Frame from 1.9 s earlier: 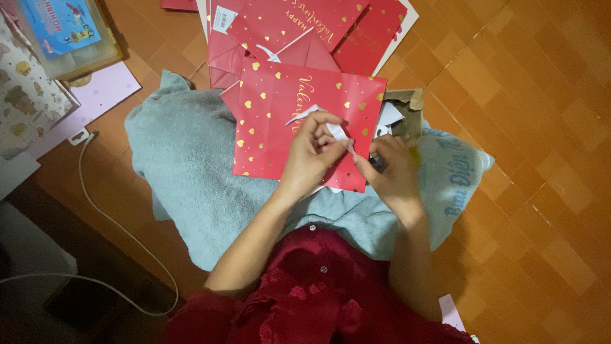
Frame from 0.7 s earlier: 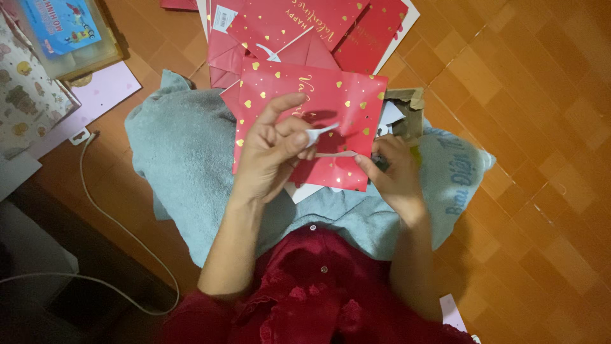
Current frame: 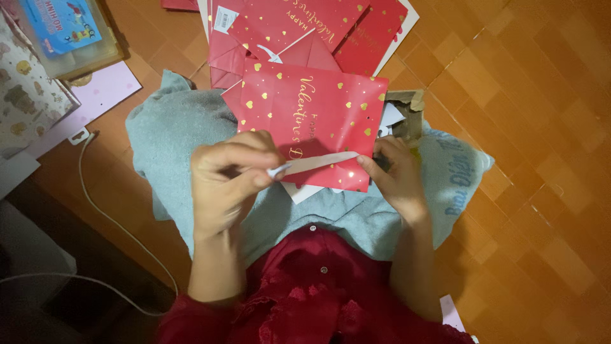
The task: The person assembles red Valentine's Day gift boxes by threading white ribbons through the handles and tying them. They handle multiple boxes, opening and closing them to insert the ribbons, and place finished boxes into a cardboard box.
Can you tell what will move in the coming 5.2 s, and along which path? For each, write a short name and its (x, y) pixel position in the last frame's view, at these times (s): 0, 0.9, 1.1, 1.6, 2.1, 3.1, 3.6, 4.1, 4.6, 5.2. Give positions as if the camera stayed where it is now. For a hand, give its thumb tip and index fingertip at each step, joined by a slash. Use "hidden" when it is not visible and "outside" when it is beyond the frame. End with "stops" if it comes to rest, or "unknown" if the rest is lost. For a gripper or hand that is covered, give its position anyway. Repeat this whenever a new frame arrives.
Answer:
white ribbon: (307, 164) (286, 172) (296, 167) (339, 142) (338, 142) (341, 156) (342, 154) (317, 133) (328, 119) (353, 136)
left hand: (268, 180)/(272, 164) (196, 201)/(199, 194) (224, 177)/(229, 185) (353, 136)/(358, 129) (352, 134)/(355, 126) (354, 131)/(354, 129) (348, 129)/(350, 121) (313, 102)/(319, 92) (324, 108)/(332, 99) (347, 129)/(349, 120)
right hand: (357, 158)/(366, 154) (358, 158)/(367, 134) (360, 159)/(373, 127) (359, 162)/(376, 116) (356, 164)/(374, 118) (375, 147)/(363, 135) (370, 136)/(369, 133) (373, 137)/(371, 134) (401, 128)/(397, 128) (418, 128)/(419, 122)

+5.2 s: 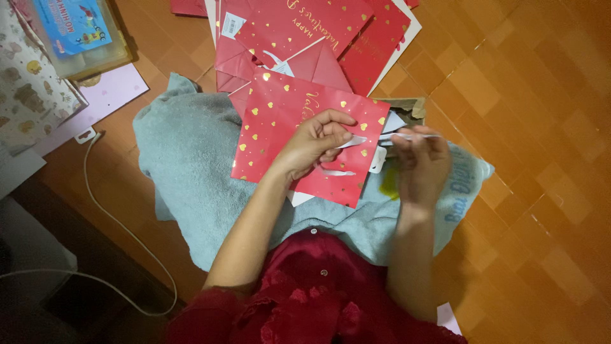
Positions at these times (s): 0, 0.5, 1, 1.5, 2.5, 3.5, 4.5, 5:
red Valentine's gift bag with gold hearts: (309, 134) (309, 135) (309, 134) (309, 134) (309, 133) (306, 133) (319, 141) (420, 53)
white ribbon: (354, 141) (355, 143) (358, 143) (356, 141) (355, 150) (348, 143) (372, 163) (436, 103)
left hand: (349, 135)/(351, 125) (351, 138)/(352, 127) (353, 138)/(355, 127) (353, 136)/(355, 127) (356, 133)/(359, 125) (357, 156)/(352, 111) (378, 176)/(384, 132) (364, 153)/(364, 131)
right hand: (419, 135)/(420, 129) (389, 150)/(394, 142) (405, 147)/(405, 149) (377, 151)/(386, 133) (426, 140)/(426, 145) (384, 152)/(370, 137) (382, 157)/(378, 146) (454, 103)/(457, 87)

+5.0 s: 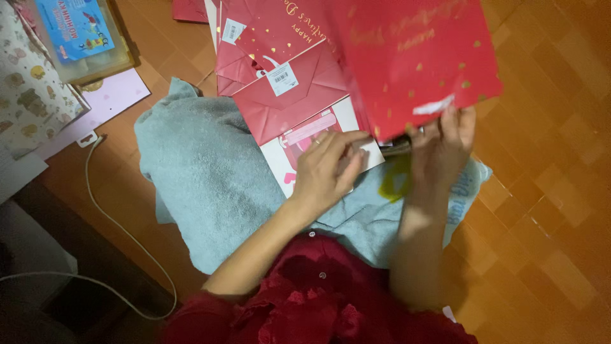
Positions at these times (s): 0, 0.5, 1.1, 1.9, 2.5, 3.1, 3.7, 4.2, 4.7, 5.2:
red Valentine's gift bag with gold hearts: (418, 57) (366, 31) stops
white and red gift bag with pink picture: (305, 126) (308, 121) (311, 112) (327, 110) stops
white ribbon: (433, 106) (363, 44) stops
white ribbon: hidden hidden hidden (438, 111) (401, 136) (391, 153) (395, 168) (394, 168) (367, 151) (395, 132)
left hand: (363, 156)/(363, 134) (341, 205)/(354, 146) (321, 128)/(324, 127) (375, 143)/(365, 116) (379, 155)/(382, 151) (384, 178)/(385, 169) (384, 197)/(382, 190) (372, 167)/(367, 124) (353, 162)/(359, 139) (362, 160)/(361, 143)
right hand: (452, 106)/(455, 91) (408, 75)/(406, 50) (382, 130)/(381, 128) (451, 124)/(439, 122) (412, 146)/(405, 135) (390, 161)/(387, 158) (429, 151)/(414, 145) (399, 150)/(399, 145) (369, 156)/(373, 153) (370, 159)/(373, 150)

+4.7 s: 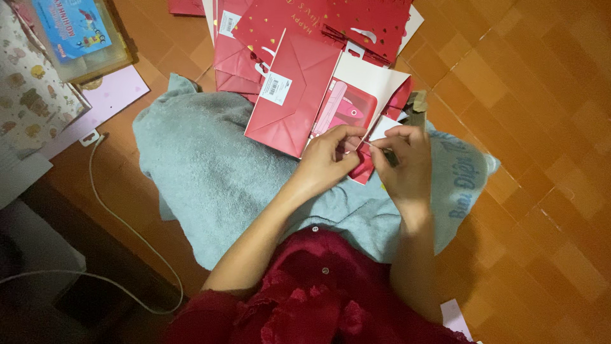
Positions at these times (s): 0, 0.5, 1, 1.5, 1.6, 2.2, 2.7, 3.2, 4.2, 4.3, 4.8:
white ribbon: (370, 144) (399, 124) (398, 122) (350, 134) (352, 132) (339, 126) (354, 130) (342, 119) (332, 119) (332, 119) (334, 110)
left hand: (356, 156)/(363, 132) (366, 153)/(364, 136) (360, 146)/(359, 145) (328, 122)/(334, 118) (333, 125)/(339, 111) (351, 136)/(353, 132) (366, 151)/(367, 140) (356, 141)/(359, 138) (348, 128)/(354, 125) (348, 126)/(354, 123) (359, 140)/(361, 128)
right hand: (372, 150)/(377, 146) (374, 152)/(377, 143) (375, 152)/(378, 144) (377, 151)/(380, 142) (377, 151)/(379, 142) (376, 152)/(379, 147) (374, 152)/(373, 141) (374, 164)/(376, 142) (372, 153)/(377, 144) stops

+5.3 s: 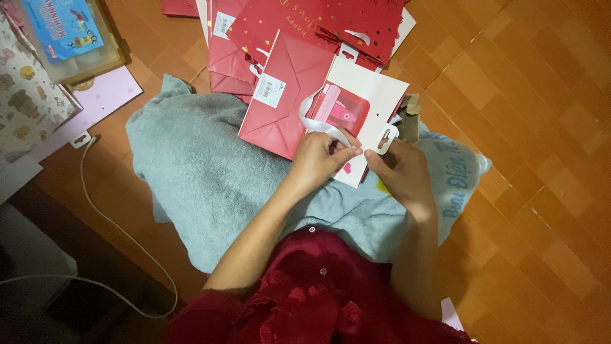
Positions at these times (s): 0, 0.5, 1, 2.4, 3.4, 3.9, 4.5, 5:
white ribbon: (316, 125) (304, 121) (305, 127) (301, 169) (323, 174) (320, 177) (327, 171) (366, 128)
left hand: (358, 151)/(355, 148) (347, 140)/(346, 135) (334, 143)/(338, 135) (304, 111)/(310, 109) (363, 129)/(353, 130) (369, 126)/(356, 132) stops
right hand: (368, 154)/(369, 145) (369, 153)/(369, 146) (371, 153)/(371, 148) (373, 153)/(388, 115) (371, 164)/(381, 123) (382, 163)/(383, 134) (383, 132)/(382, 129) (413, 130)/(413, 130)

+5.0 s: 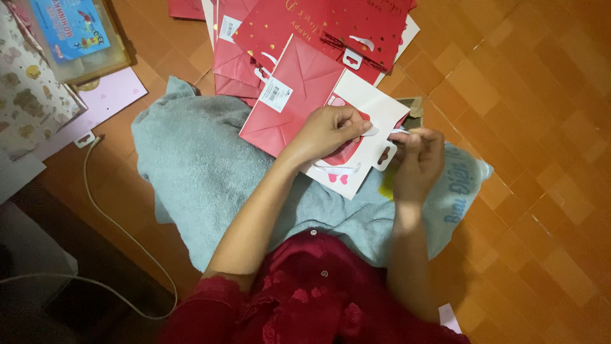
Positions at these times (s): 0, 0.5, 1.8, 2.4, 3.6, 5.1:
white and red gift bag with pink picture: (324, 115) (319, 117) (312, 114) (312, 113) (313, 112) (333, 105)
white ribbon: (368, 132) (370, 137) (386, 145) (399, 145) (382, 142) (368, 151)
left hand: (369, 126)/(357, 135) (368, 129)/(356, 139) (369, 183)/(375, 125) (356, 167)/(363, 132) (358, 166)/(359, 122) (350, 163)/(354, 135)
right hand: (414, 135)/(414, 135) (428, 135)/(424, 134) (395, 149)/(397, 147) (428, 159)/(436, 151) (379, 150)/(388, 141) (380, 162)/(377, 151)

